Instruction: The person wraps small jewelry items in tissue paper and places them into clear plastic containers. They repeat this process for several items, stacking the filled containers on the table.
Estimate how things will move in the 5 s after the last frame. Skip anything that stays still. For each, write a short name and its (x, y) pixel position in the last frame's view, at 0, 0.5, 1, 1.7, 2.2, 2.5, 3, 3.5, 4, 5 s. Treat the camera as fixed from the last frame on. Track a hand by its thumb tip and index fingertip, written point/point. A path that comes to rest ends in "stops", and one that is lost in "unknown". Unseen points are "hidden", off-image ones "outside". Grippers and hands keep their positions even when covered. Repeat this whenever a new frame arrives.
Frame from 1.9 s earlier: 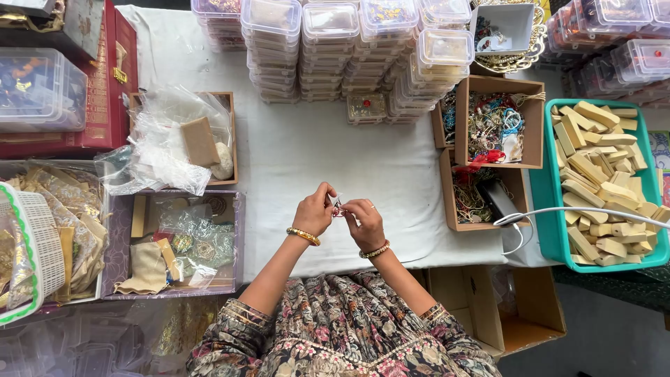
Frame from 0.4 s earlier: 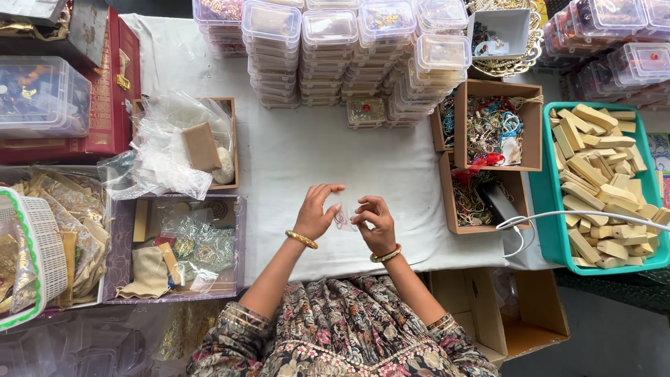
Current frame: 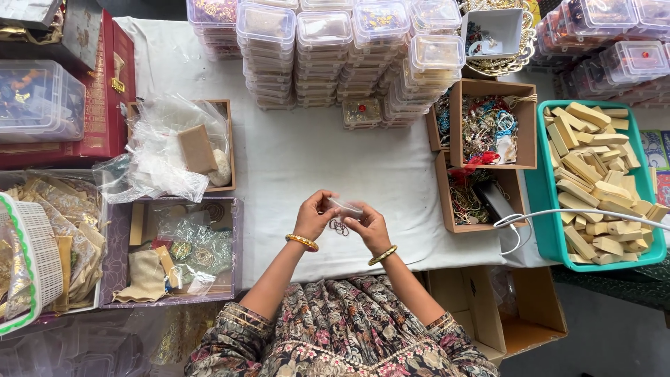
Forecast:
small clear packet with red cord jewelry: (341, 215) (346, 219) (342, 212) (344, 205) (349, 210) (345, 215) (340, 221) (342, 218) (339, 220) (360, 223)
left hand: (339, 209)/(338, 199) (335, 214)/(336, 213) (334, 204)/(333, 206) (337, 211)/(341, 199) (345, 212)/(339, 208) (337, 202)/(333, 210) (339, 213)/(337, 215) (337, 223)/(337, 206) (332, 231)/(331, 210) (105, 239)/(98, 230)
right hand: (346, 219)/(347, 206) (361, 207)/(360, 206) (348, 213)/(354, 199) (353, 212)/(354, 200) (353, 214)/(354, 204) (348, 216)/(348, 204) (343, 223)/(351, 196) (345, 225)/(346, 211) (342, 226)/(343, 217) (359, 225)/(358, 219)

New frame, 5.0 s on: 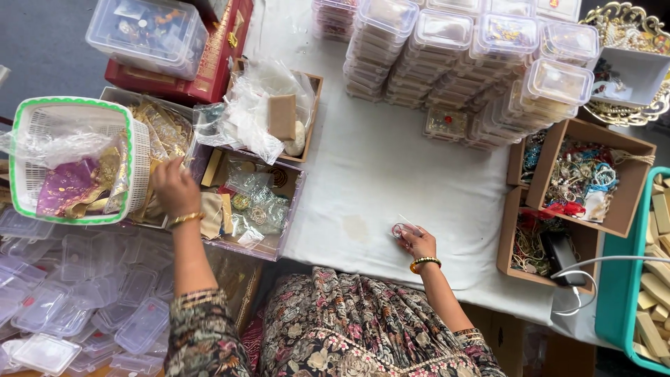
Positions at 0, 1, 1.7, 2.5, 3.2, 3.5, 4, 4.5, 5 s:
small clear packet with red cord jewelry: (405, 230) (405, 235) (417, 235) (393, 236) (401, 228) hidden hidden hidden hidden
gold patterned sheer pouch: hidden (175, 116) (363, 197) (364, 199) (364, 205) (366, 207) (367, 207) (387, 215) (396, 193)
left hand: (184, 170)/(180, 160) (172, 132)/(167, 123) (372, 222)/(376, 218) (379, 220)/(376, 219) (385, 229)/(388, 218) (367, 232)/(371, 219) (367, 255)/(379, 236) (397, 223)/(397, 207) (378, 196)/(377, 183)
right hand: (404, 231)/(404, 225) (404, 235)/(405, 228) (416, 235)/(418, 229) (392, 239)/(393, 236) (393, 227)/(402, 220) (394, 243)/(395, 230) (400, 240)/(403, 227) (402, 217)/(404, 213) (423, 198)/(426, 193)

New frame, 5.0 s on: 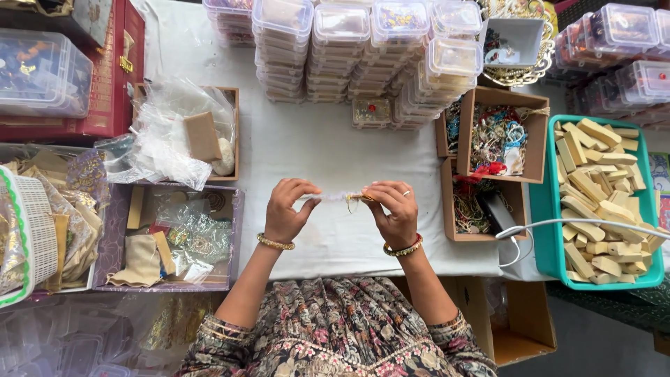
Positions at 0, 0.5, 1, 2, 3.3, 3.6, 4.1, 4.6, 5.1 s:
gold patterned sheer pouch: (337, 197) (354, 190) (356, 185) (346, 209) (337, 209) (339, 209) (332, 204) (327, 209) (324, 212)
left hand: (321, 202)/(317, 190) (320, 188)/(323, 186) (334, 195)/(334, 193) (322, 206)/(317, 204) (340, 208)/(344, 197) (340, 217)/(347, 212) (334, 211)/(338, 205) (321, 212)/(316, 203) (318, 212)/(311, 202)
right hand: (364, 197)/(365, 192) (387, 191)/(387, 185) (395, 184)/(394, 178) (369, 215)/(377, 218) (348, 216)/(351, 205) (359, 215)/(366, 204) (340, 215)/(350, 201) (338, 210)/(336, 197) (325, 206)/(321, 197)

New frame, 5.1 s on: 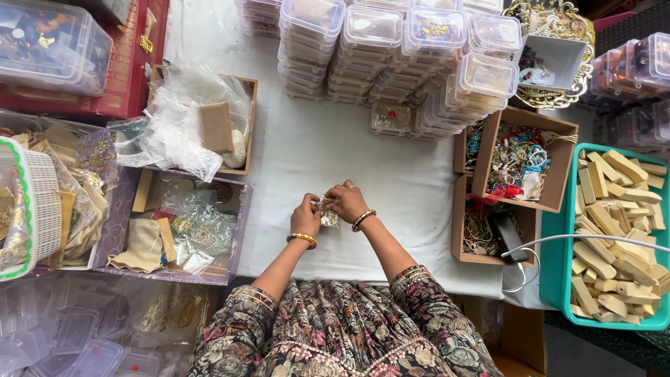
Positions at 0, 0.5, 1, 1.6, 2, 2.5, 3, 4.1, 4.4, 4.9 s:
gold patterned sheer pouch: (328, 213) (327, 209) (330, 213) (328, 211) (329, 204) (341, 208) (343, 217) (339, 223) (331, 213) (338, 213)
left hand: (322, 212)/(316, 201) (320, 210)/(318, 191) (327, 214)/(320, 185) (319, 211)/(319, 190) (332, 212)/(319, 188) (339, 214)/(342, 203) (344, 219)/(347, 208) (334, 206)/(330, 208) (318, 198)/(328, 204) (328, 209)/(333, 201)
right hand: (330, 206)/(327, 197) (331, 205)/(334, 199) (336, 209)/(339, 205) (329, 207)/(332, 191) (337, 203)/(343, 202) (347, 200)/(350, 202) (351, 214)/(354, 214) (335, 225)/(333, 218) (347, 217)/(337, 204) (350, 210)/(344, 195)

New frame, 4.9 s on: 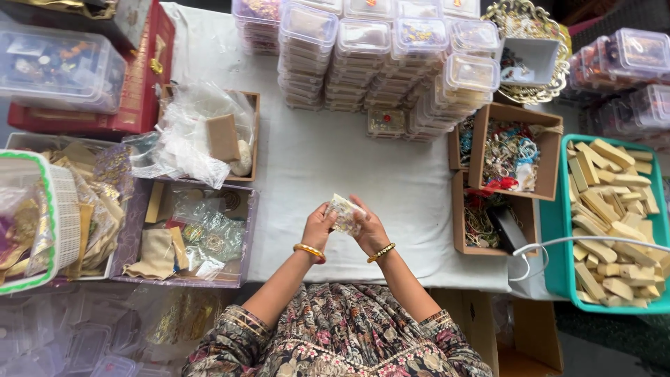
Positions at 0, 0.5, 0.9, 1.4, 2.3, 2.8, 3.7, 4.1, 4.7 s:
gold patterned sheer pouch: (344, 215) (339, 220) (356, 221) (360, 226) (360, 229) (357, 226) (400, 223) (377, 221) (367, 231)
clear plastic lidded container: hidden hidden hidden hidden hidden outside (348, 211) (352, 221) (337, 238)
left hand: (335, 211)/(339, 203) (294, 208)/(292, 201) (119, 228)/(129, 233) (128, 373)/outside outside outside (356, 221)/(356, 219) (365, 231)/(368, 219) (348, 246)/(334, 228)
right hand: (357, 210)/(350, 197) (341, 222)/(338, 212) (357, 221)/(357, 214) (360, 226)/(361, 221) (359, 230)/(359, 223) (357, 226)/(357, 220) (401, 225)/(400, 216) (379, 223)/(376, 214) (373, 230)/(366, 224)

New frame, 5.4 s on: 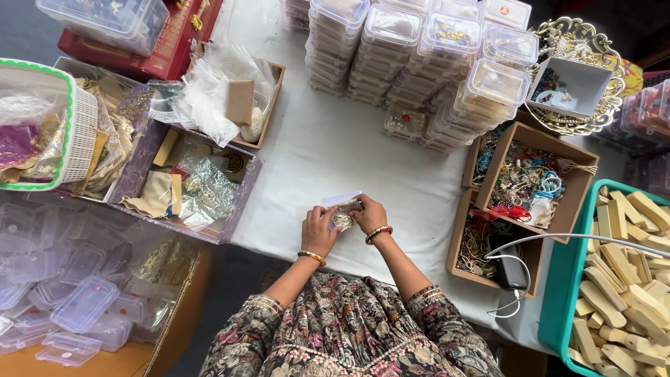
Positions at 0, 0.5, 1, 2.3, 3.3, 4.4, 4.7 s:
clear plastic lidded container: (342, 212) (344, 210) (344, 216) (344, 219) (347, 219) (404, 118) (402, 116)
left hand: (339, 230)/(335, 208) (335, 221)/(339, 206) (333, 235)/(340, 232) (331, 236)/(339, 222) (336, 232)/(349, 212) (385, 133)/(392, 100) (374, 145)/(377, 118)
right hand: (351, 212)/(356, 199) (352, 217)/(351, 199) (362, 227)/(355, 223) (356, 236)/(356, 225) (359, 231)/(353, 208) (388, 224)/(400, 208) (388, 223)/(401, 207)

